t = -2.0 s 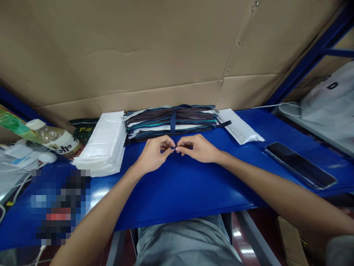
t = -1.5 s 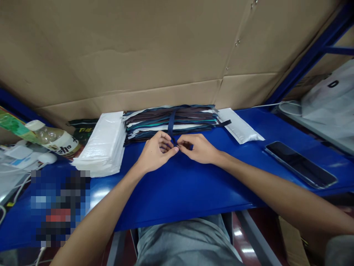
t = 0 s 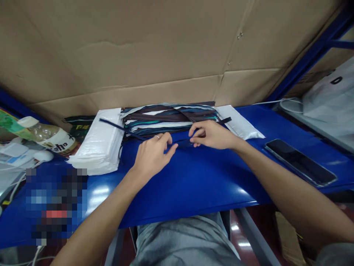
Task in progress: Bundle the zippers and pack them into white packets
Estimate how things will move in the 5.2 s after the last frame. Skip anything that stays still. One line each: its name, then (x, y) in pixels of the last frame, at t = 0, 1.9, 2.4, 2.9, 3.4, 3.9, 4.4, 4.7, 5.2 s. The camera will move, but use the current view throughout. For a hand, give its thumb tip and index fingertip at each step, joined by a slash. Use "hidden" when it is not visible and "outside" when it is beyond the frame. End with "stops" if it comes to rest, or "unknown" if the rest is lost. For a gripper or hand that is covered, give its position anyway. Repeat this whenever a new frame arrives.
light grey zipper: (169, 105) (169, 105) (169, 105) (174, 102) (175, 104) (182, 118) (185, 115) (184, 124) (177, 128)
left hand: (175, 145)/(169, 145) (132, 130)/(125, 130) (122, 117)/(124, 117) (153, 118)/(151, 123) (178, 143)/(178, 144) (144, 132)/(145, 134) (128, 130)/(129, 131) (157, 136)/(158, 126) (177, 146)/(176, 145)
right hand: (189, 142)/(191, 138) (197, 131)/(196, 130) (186, 144)/(181, 141) (182, 142)/(175, 138) (179, 142)/(176, 146) (223, 107)/(220, 109) (248, 103)/(248, 104) (221, 115)/(221, 115) (181, 145)/(180, 142)

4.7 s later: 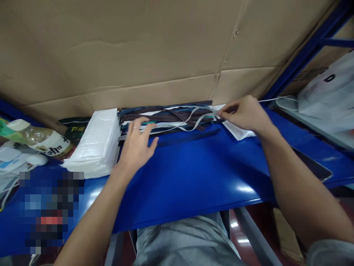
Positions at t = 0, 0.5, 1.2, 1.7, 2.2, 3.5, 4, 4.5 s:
light grey zipper: (181, 124) (175, 129) (182, 122) (185, 132) (183, 137) (181, 138) (185, 136) (185, 136)
brown zipper: hidden hidden hidden hidden (163, 116) hidden (172, 125) (169, 126)
left hand: (154, 137)/(155, 126) (175, 147)/(174, 146) (135, 133)/(134, 138) (129, 147)/(125, 151) (129, 151)/(122, 152) unknown
right hand: (218, 115)/(219, 114) (179, 146)/(178, 143) (236, 113)/(235, 111) unknown

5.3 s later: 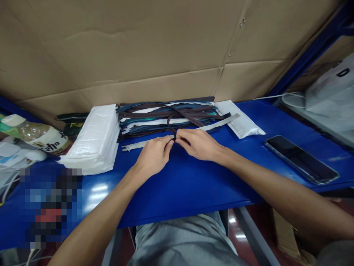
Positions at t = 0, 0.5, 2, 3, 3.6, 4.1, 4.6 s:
brown zipper: (169, 123) (183, 115) (182, 120) (172, 136) stops
left hand: (171, 143)/(171, 150) (132, 129)/(130, 133) (127, 134)/(126, 139) (124, 126)/(121, 125) (123, 118)/(124, 112) (122, 117)/(122, 114) (137, 122)/(135, 123)
right hand: (180, 140)/(182, 143) (236, 102)/(234, 103) (241, 107)/(239, 105) (209, 118)/(210, 118) (205, 120)/(204, 122) (212, 112)/(214, 114) (214, 109)/(215, 112)

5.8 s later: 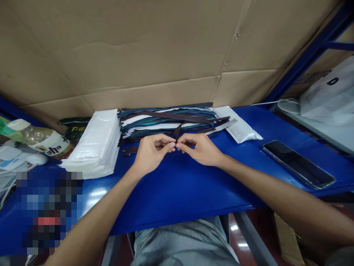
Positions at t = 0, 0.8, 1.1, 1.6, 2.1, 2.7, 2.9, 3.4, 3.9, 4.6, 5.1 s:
brown zipper: (178, 130) (171, 131) (175, 135) (174, 137) (177, 129) (171, 142) (175, 141) stops
dark teal zipper: hidden hidden hidden hidden hidden hidden hidden (168, 107) (168, 107) (168, 107) (166, 116)
left hand: (178, 145)/(176, 143) (131, 130)/(131, 122) (168, 144)/(167, 143) (176, 146)/(176, 150) (128, 140)/(127, 142) (129, 147)/(121, 148) (127, 132)/(122, 131) (123, 117)/(123, 115) (122, 116)/(121, 109) (122, 108)/(122, 106) (129, 108)/(128, 111)
right hand: (177, 146)/(177, 150) (218, 118)/(220, 121) (196, 133)/(199, 131) (181, 146)/(184, 141) (230, 121)/(227, 115) (214, 128)/(219, 123) (213, 124)/(219, 122) (198, 133)/(202, 135) (202, 130)/(203, 132) (216, 132)/(209, 135) (207, 130)/(201, 133)

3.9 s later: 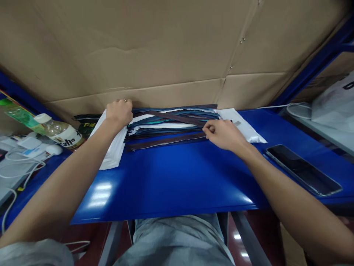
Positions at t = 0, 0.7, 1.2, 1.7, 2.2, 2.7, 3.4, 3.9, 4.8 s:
dark teal zipper: (171, 107) (172, 107) (169, 115) (203, 126) (206, 125) (207, 124) (180, 127) (178, 127) (176, 131)
left hand: (129, 114)/(129, 108) (130, 106)/(130, 104) (135, 107)/(135, 110) (175, 144)/(174, 143) (173, 143)/(172, 143) (172, 142)/(171, 141) (153, 131)/(152, 132) (142, 131)/(146, 119) (159, 139)/(159, 143)
right hand: (204, 130)/(205, 133) (218, 133)/(211, 136) (209, 131)/(203, 133) (175, 149)/(175, 150) (185, 142)/(184, 144) (190, 140)/(190, 142) (209, 120)/(208, 124) (209, 124)/(210, 126) (187, 135)/(191, 131)

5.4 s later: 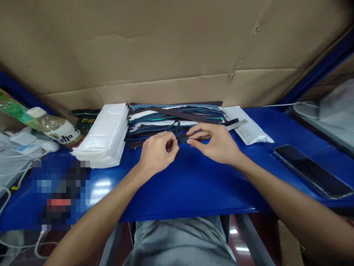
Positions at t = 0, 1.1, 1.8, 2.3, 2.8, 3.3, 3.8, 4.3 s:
light blue zipper: (174, 106) (174, 106) (176, 104) (187, 100) (190, 106) (193, 123) (182, 116) (184, 133)
left hand: (174, 142)/(174, 146) (134, 136)/(126, 140) (135, 105)/(133, 107) (170, 120)/(163, 123) (187, 140)/(186, 141) (171, 131)/(169, 133) unknown

